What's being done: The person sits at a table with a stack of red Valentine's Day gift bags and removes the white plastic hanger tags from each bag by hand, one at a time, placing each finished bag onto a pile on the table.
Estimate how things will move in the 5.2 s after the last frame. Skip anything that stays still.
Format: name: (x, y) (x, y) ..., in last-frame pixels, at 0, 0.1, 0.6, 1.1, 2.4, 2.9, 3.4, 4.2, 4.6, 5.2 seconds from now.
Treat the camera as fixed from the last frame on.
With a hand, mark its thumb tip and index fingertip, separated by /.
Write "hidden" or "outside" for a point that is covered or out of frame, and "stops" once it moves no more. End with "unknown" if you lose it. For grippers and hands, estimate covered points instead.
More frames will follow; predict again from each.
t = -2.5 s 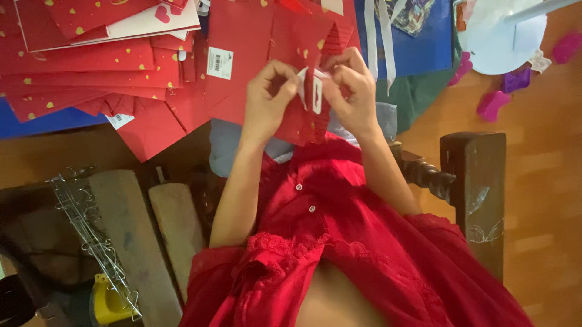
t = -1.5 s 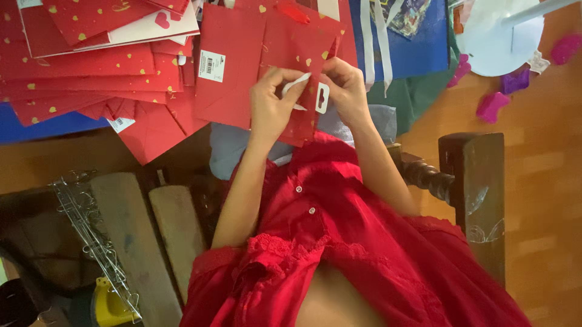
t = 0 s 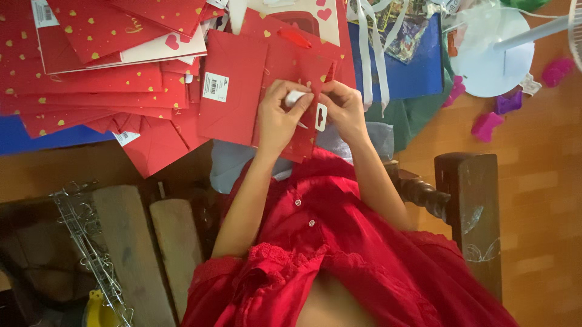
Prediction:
white ribbon handle: (293, 98) (288, 96) (285, 98) (278, 100) (281, 93) (278, 94) (273, 122) (300, 127) (299, 125) (298, 140)
left hand: (309, 96)/(304, 89) (301, 91)/(298, 88) (307, 92)/(302, 91) (300, 90)/(296, 94) (314, 123)/(307, 117) (306, 127)/(299, 116) (287, 122)/(264, 99) (309, 117)/(302, 115) (306, 117)/(301, 113) (312, 126)/(300, 122)
right hand: (317, 94)/(314, 92) (316, 94)/(314, 91) (318, 93)/(316, 93) (317, 93)/(317, 93) (315, 98)/(324, 95) (320, 96)/(325, 92) (313, 97)/(325, 95) (318, 120)/(319, 104) (319, 117)/(319, 106) (314, 122)/(312, 115)

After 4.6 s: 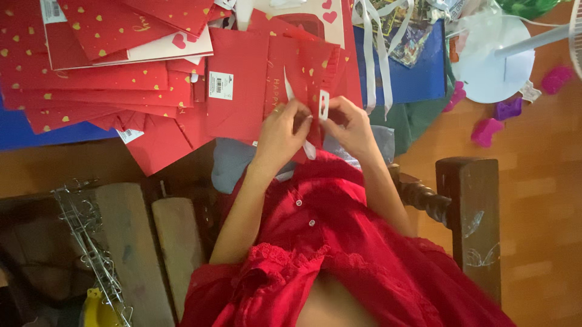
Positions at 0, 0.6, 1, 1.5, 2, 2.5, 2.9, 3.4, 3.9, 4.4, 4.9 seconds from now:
white ribbon handle: (301, 127) (300, 142) (311, 114) (308, 117) (318, 116) (320, 108) (320, 115) (321, 117) (320, 116) (326, 114) (322, 117)
right hand: (321, 120)/(321, 108) (316, 125)/(314, 117) (330, 106)/(330, 101) (317, 118)/(316, 113) (317, 118)/(317, 110) (328, 108)/(329, 102) (325, 114)/(324, 109) (317, 115)/(322, 108) (315, 117)/(317, 111) (320, 113)/(321, 109) (318, 118)/(317, 114)

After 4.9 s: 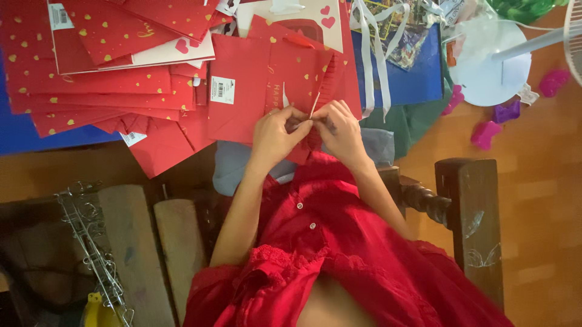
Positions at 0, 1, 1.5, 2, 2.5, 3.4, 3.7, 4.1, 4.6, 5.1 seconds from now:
red gift bag with gold hearts and white handle: (267, 94) (268, 93) (268, 93) (269, 93) (270, 95) (265, 95) (265, 96) (286, 96) (342, 36) hidden
white ribbon handle: (322, 121) (323, 120) (320, 120) (332, 123) (335, 129) (365, 88) (377, 73) hidden hidden hidden
red gift bag with gold hearts and red handle: (287, 35) (287, 35) (287, 35) (287, 35) (287, 35) (287, 35) (287, 35) (287, 35) (287, 35) (282, 91)
left hand: (310, 123)/(304, 121) (312, 122)/(304, 116) (312, 121)/(304, 116) (310, 123)/(306, 119) (311, 120)/(304, 119) (305, 120)/(296, 118) (302, 123)/(294, 122) (317, 126)/(317, 121) (297, 108)/(299, 103) (303, 115)/(303, 108)

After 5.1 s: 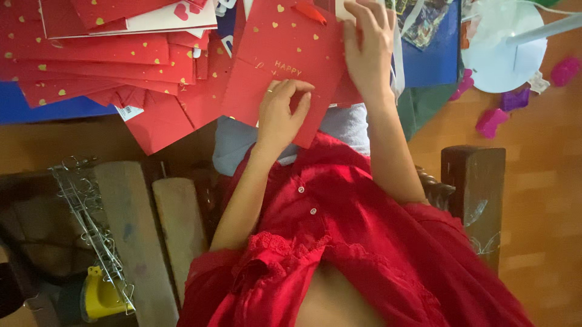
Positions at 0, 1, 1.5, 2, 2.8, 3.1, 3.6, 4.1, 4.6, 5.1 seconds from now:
red gift bag with gold hearts and red handle: (286, 68) (268, 93) (270, 93) (273, 96) stops
red ribbon handle: (309, 13) (321, 85) (308, 91) (306, 101) (299, 90) (292, 88) (299, 105) (302, 105) (309, 84) (309, 87)
left hand: (307, 95)/(308, 88) (330, 93)/(315, 84) (316, 92)/(309, 89) (319, 105)/(313, 101) (290, 104)/(284, 102) (284, 104)/(280, 101) (309, 87)/(308, 82) (289, 74)/(296, 75) (315, 86)/(311, 78) (323, 86)/(318, 77)
right hand: (350, 24)/(350, 7) (334, 104)/(333, 86) (336, 94)/(328, 76) (328, 98)/(321, 82) (327, 85)/(323, 82) (319, 91)/(316, 86) (323, 86)/(321, 86) (327, 80)/(323, 81) (328, 78)/(325, 78) (328, 77)/(325, 76)

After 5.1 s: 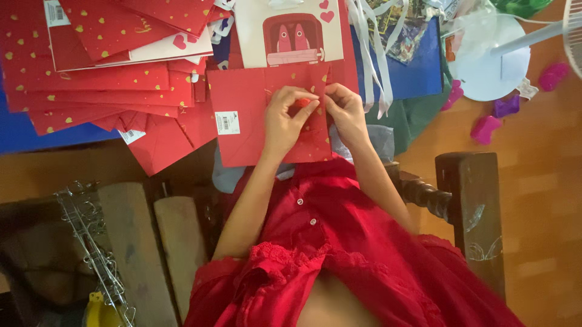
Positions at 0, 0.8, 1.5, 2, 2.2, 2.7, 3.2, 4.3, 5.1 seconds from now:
red gift bag with gold hearts and red handle: (270, 114) (271, 114) (273, 118) (272, 117) (272, 117) (272, 115) (271, 115) (277, 93) (276, 92)
red ribbon handle: (303, 104) (296, 108) (296, 110) (294, 110) (290, 108) (290, 106) (278, 104) (251, 93) (254, 95)
left hand: (316, 102)/(311, 94) (315, 104)/(309, 93) (315, 100)/(310, 99) (310, 100)/(305, 100) (305, 96)/(301, 98) (306, 95)/(302, 97) (268, 86)/(268, 88) (322, 120)/(323, 109) (330, 121)/(316, 113)
right hand: (322, 94)/(318, 93) (323, 95)/(319, 93) (326, 101)/(323, 98) (325, 101)/(323, 99) (324, 102)/(322, 99) (324, 95)/(320, 94) (331, 92)/(322, 96) (347, 74)/(334, 66) (338, 117)/(330, 100)

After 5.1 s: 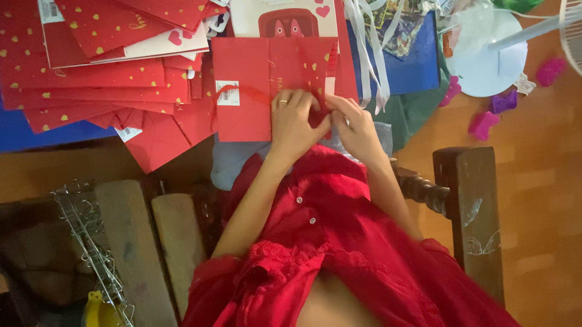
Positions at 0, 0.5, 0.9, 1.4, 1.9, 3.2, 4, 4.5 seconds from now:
red ribbon handle: (251, 93) (254, 91) (255, 90) (255, 94) (262, 96) (316, 103) (338, 90) (331, 86)
left hand: (328, 118)/(314, 110) (316, 108)/(307, 103) stops
right hand: (336, 113)/(327, 97) (321, 115)/(321, 106) (325, 110)/(327, 106) (323, 112)/(322, 105) (323, 112)/(324, 101) (326, 110)/(326, 105) (337, 99)/(340, 93) (326, 109)/(328, 101)

